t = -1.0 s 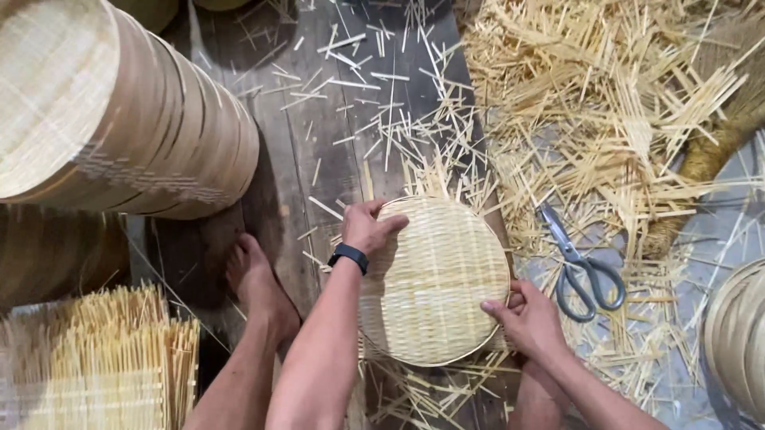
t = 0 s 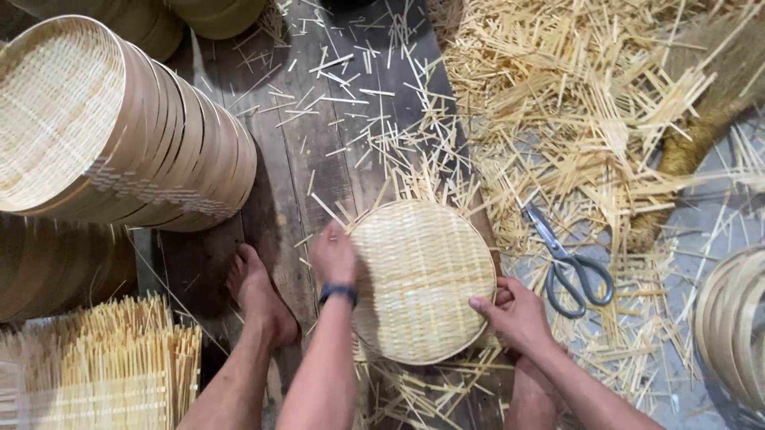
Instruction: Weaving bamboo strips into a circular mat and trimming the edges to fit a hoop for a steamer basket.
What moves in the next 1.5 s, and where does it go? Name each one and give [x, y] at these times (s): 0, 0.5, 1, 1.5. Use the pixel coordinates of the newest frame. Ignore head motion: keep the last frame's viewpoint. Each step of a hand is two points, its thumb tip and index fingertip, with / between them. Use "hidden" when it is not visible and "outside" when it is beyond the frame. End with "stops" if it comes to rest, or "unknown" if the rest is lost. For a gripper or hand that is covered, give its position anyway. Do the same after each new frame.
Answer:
round woven bamboo mat with hoop on a wooden form: [421, 282] [448, 291] [434, 294] [445, 295]
left hand: [343, 222]/[342, 222] [253, 267]/[238, 267] [273, 267]/[240, 264] [433, 307]/[399, 267]
right hand: [475, 301]/[493, 285] [571, 264]/[535, 262] [435, 286]/[417, 238] [452, 287]/[444, 248]

